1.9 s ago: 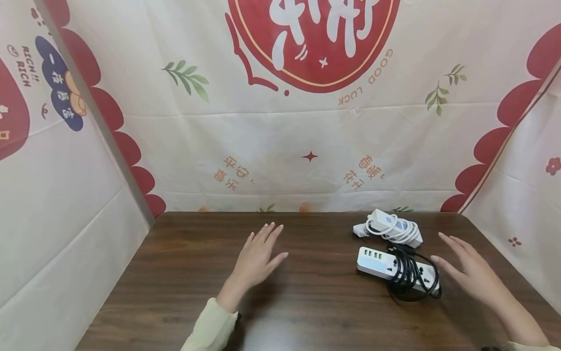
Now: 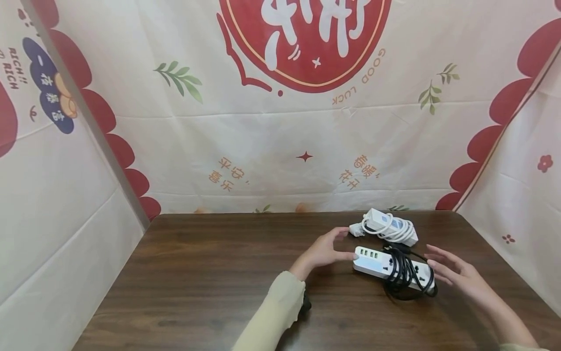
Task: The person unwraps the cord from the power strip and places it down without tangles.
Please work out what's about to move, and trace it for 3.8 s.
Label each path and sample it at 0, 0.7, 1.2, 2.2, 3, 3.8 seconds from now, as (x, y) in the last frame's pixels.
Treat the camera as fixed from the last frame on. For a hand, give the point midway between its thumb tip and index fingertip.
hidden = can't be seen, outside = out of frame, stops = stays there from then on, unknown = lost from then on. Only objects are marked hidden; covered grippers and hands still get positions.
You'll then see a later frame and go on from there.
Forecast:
white power strip with black cord: (394, 269) (394, 270) (394, 270) (380, 263) (372, 258) (368, 251)
left hand: (362, 242) (379, 259) (380, 264) (363, 259) (356, 256) (354, 252)
right hand: (437, 253) (435, 264) (434, 264) (430, 256) (433, 259) (437, 263)

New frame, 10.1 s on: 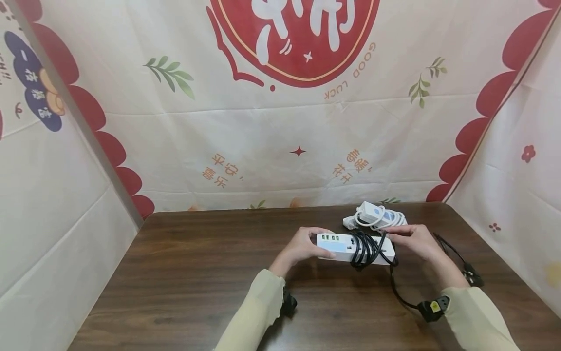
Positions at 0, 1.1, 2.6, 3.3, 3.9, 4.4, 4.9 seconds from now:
right hand: (394, 232) (413, 231) (422, 247) (423, 252) (415, 248) (415, 240) (425, 230)

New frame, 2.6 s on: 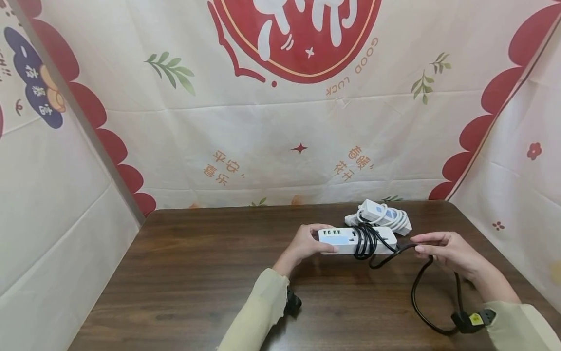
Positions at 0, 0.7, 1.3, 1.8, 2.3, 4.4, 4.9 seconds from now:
right hand: (424, 245) (425, 250) (417, 246) (417, 238) (428, 228) unknown

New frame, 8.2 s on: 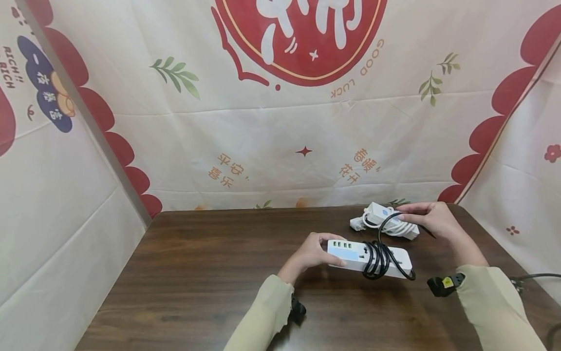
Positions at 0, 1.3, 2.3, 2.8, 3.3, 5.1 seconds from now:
white power strip with black cord: (369, 258) (367, 255) (364, 250) (361, 246) (363, 246) (366, 258)
right hand: (408, 212) (432, 222) (447, 239) (449, 251) (447, 255) unknown

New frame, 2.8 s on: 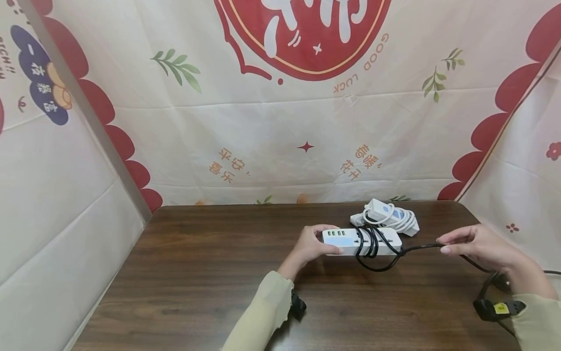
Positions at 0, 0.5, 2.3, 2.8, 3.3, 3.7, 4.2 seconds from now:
white power strip with black cord: (362, 242) (364, 242) (367, 254) stops

